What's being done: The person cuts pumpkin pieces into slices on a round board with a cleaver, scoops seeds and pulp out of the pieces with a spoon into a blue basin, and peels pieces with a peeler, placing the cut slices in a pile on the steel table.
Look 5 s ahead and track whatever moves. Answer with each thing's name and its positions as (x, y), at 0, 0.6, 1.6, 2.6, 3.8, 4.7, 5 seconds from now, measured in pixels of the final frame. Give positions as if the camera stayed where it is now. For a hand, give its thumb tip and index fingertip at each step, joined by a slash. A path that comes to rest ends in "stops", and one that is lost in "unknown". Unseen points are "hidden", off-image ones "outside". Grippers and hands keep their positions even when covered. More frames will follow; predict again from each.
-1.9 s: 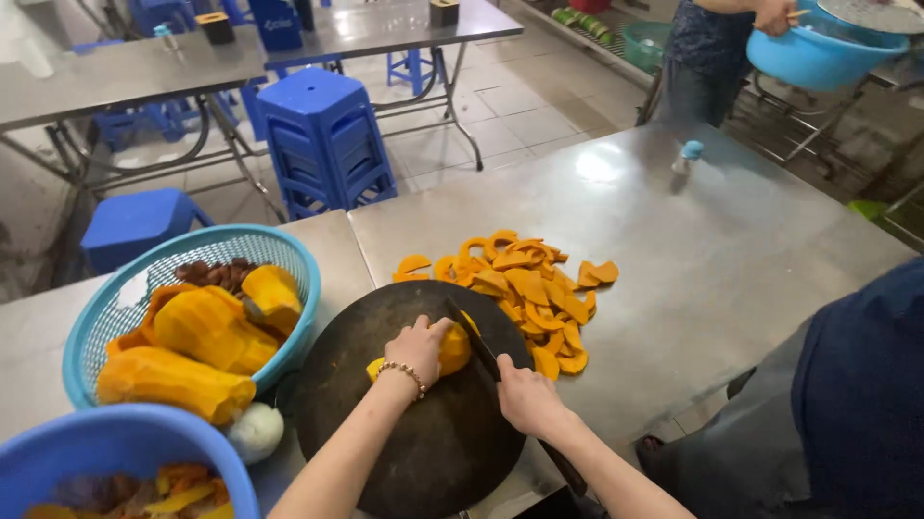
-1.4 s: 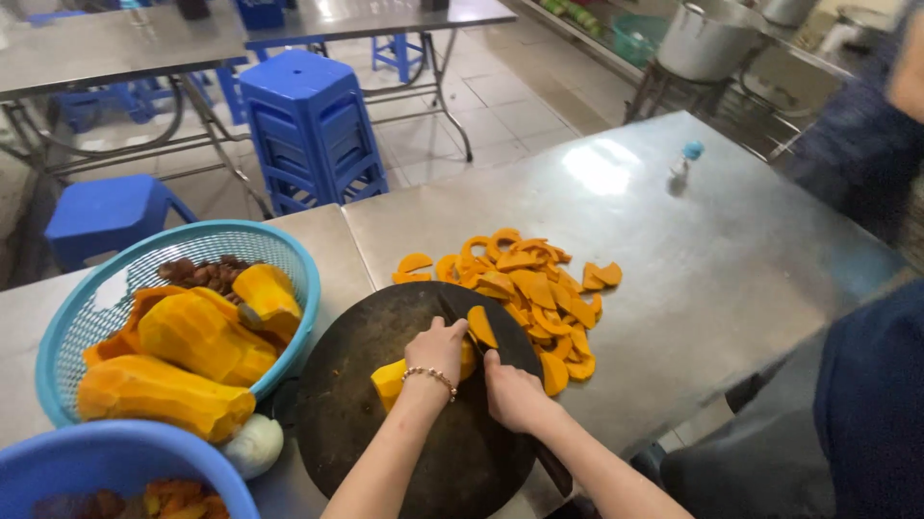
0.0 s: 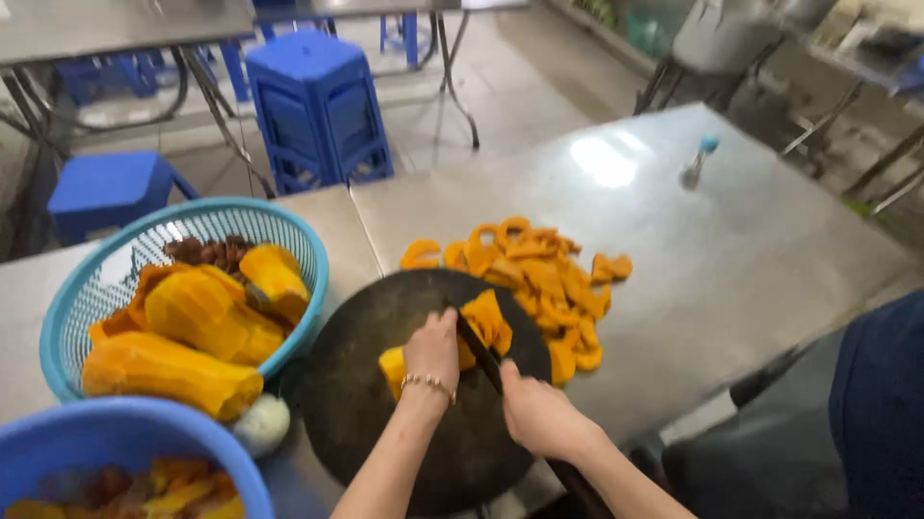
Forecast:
cleaver with dark handle: (481, 353) (468, 353) (451, 362) (437, 372) (432, 410) (426, 371) (414, 385)
peeled pumpkin piece: (416, 363) (409, 371) (418, 370) (414, 376) (413, 413) (399, 387) (401, 382)
left hand: (443, 334)/(450, 325) (434, 343)/(438, 332) (416, 346)/(419, 345) (404, 355)/(407, 355) (395, 365)/(397, 362) (381, 369)/(384, 359) (384, 371)/(386, 364)
right hand: (504, 396)/(505, 372) (505, 404)/(503, 387) (490, 414)/(486, 395) (478, 419)/(475, 403) (461, 436)/(457, 405) (467, 414)/(464, 391) (456, 427)/(450, 401)

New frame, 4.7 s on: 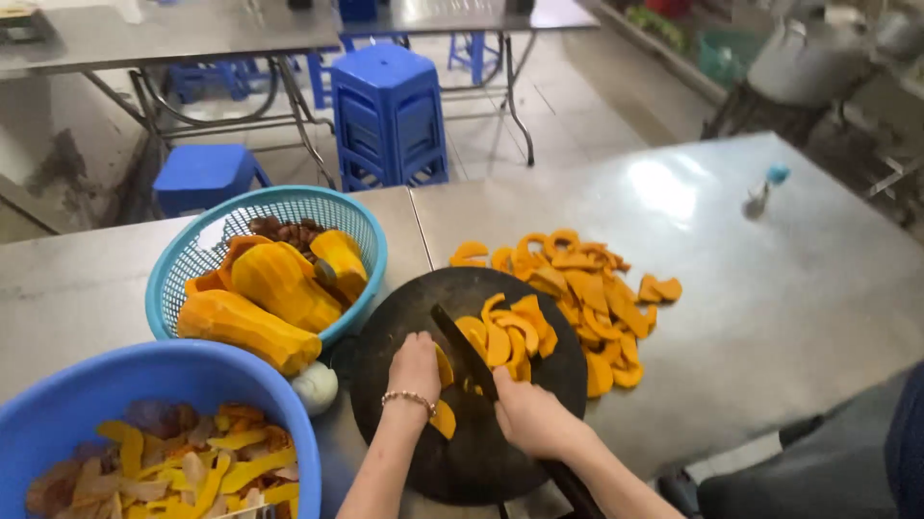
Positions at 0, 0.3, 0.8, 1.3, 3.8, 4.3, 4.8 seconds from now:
cleaver with dark handle: (466, 355) (453, 368) (457, 370) (463, 389) hidden hidden (566, 339)
peeled pumpkin piece with seeds: (339, 259) (339, 259) (339, 259) (339, 259) (338, 228) (329, 223) (457, 289)
left hand: (424, 348)/(428, 340) (426, 351)/(429, 345) (425, 353)/(428, 351) (397, 364)/(380, 332) (351, 249)/(340, 241) (342, 235)/(290, 211) (454, 304)/(437, 258)
right hand: (500, 400)/(500, 380) (487, 413)/(484, 389) (492, 423)/(492, 403) (500, 443)/(503, 420) unknown

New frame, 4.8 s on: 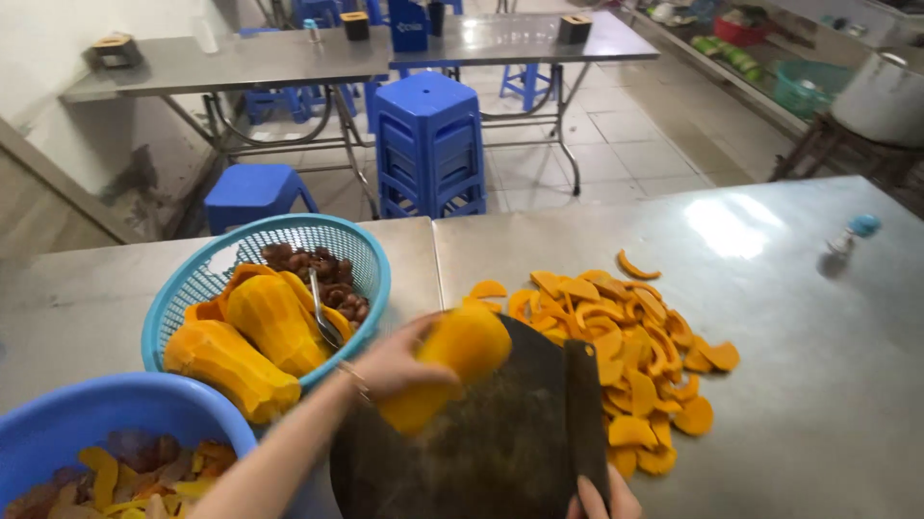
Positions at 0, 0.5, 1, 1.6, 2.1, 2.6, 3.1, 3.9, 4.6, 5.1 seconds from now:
cleaver with dark handle: (585, 418) (556, 415) (547, 422) (557, 444) (547, 400) (529, 404) (530, 416) (617, 417) (518, 364) (520, 388)
peeled pumpkin piece with seeds: (445, 366) (492, 440) (497, 443) (499, 449) (495, 445) (481, 444) (471, 444) (449, 434) outside outside
left hand: (447, 376)/(438, 318) (497, 443)/(532, 407) (501, 435)/(535, 408) (497, 437)/(528, 410) (499, 433)/(524, 402) (499, 442)/(521, 408) (498, 425)/(516, 402) (456, 411)/(452, 367) outside outside
right hand: (586, 485)/(593, 461) (582, 483)/(591, 469) (578, 506)/(577, 470) outside/(589, 495) (577, 470)/(582, 452) (564, 477)/(564, 443) (561, 499)/(562, 473) (618, 486)/(637, 452) (504, 424)/(523, 388) (381, 456)/(393, 398)

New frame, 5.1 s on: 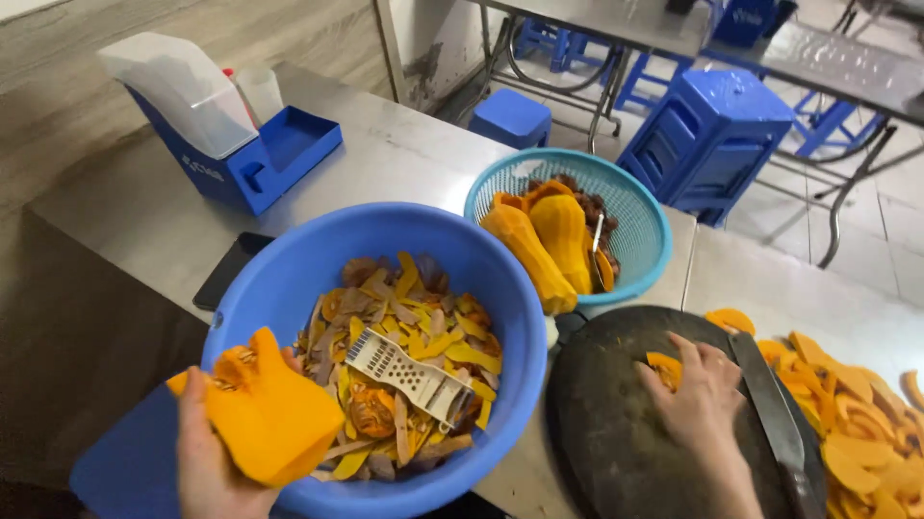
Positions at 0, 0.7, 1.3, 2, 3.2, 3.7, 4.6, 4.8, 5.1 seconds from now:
peeled pumpkin piece with seeds: (267, 411) (331, 358) (383, 315) (398, 282) (410, 265) (416, 251) (412, 234) stops
metal spoon: (596, 242) (596, 242) (604, 232) (615, 212) (426, 245) (432, 247) (430, 267) (433, 267) (435, 251)
right hand: (638, 367)/(669, 332) (593, 241)/(601, 234) (609, 264)/(596, 240) (642, 230)/(617, 216) (438, 266)/(444, 257) (444, 263)/(449, 252) (425, 276)/(436, 289) (424, 273)/(443, 294) (433, 260)/(423, 251)

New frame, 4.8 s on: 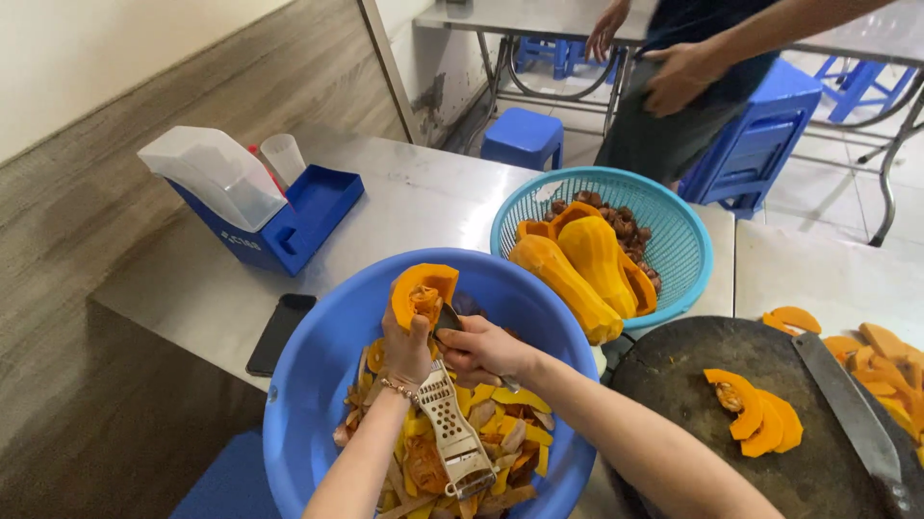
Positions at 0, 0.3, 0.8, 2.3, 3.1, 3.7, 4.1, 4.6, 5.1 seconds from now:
peeled pumpkin piece with seeds: (423, 297) (425, 301) (423, 324) (369, 312) (359, 312) (375, 300) (397, 284) (397, 288) (389, 286)
metal spoon: (450, 321) (450, 306) (442, 311) (443, 298) (434, 304) (435, 313) (442, 318) stops
left hand: (424, 316)/(422, 282) (386, 297)/(424, 278) (407, 301)/(432, 299) (373, 295)/(401, 285) (377, 300)/(381, 291) (384, 291)/(395, 284) (410, 290)/(413, 290) (410, 288)/(417, 281) (411, 294)/(419, 279)
right hand: (442, 332)/(463, 352) (449, 319)/(439, 311) (467, 326)/(462, 315) (452, 309)/(451, 302) (448, 327)/(452, 316) (445, 333)/(451, 320) (455, 347)/(456, 327) (444, 340)/(450, 327) (436, 337)/(437, 348)

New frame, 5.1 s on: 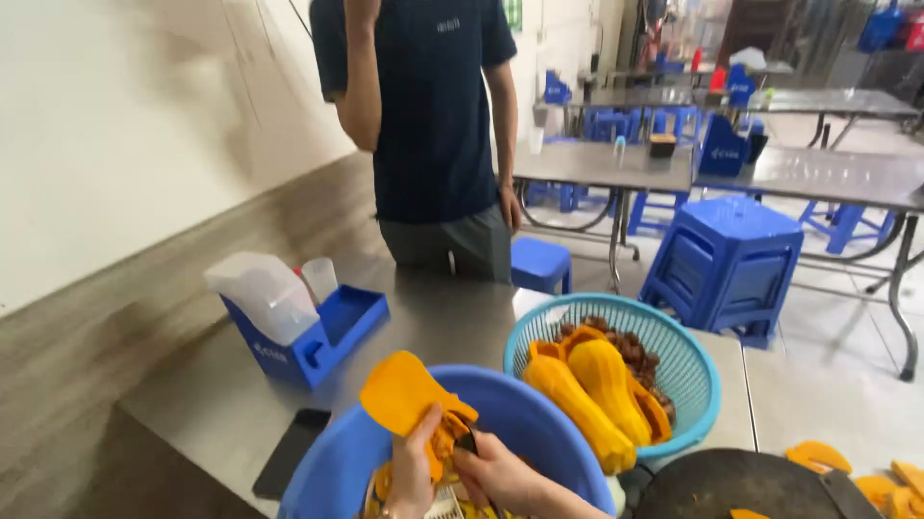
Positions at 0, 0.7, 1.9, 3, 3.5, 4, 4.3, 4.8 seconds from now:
peeled pumpkin piece with seeds: (414, 404) (418, 421) (419, 426) (438, 417) (395, 429) outside outside outside
metal spoon: (465, 438) (471, 457) (450, 460) outside outside outside outside hidden
curved pumpkin slice: outside outside outside outside outside outside outside (571, 489)
left hand: (434, 413)/(442, 399) (439, 427)/(443, 427) (431, 430)/(440, 427) (413, 396)/(449, 396) (379, 406)/(396, 391) outside outside/(705, 513) (560, 503)/(563, 485)
right hand: (455, 460)/(456, 472) (460, 479)/(459, 488) (456, 496)/(453, 489) (486, 518)/(476, 477) outside outside outside outside/(569, 477)

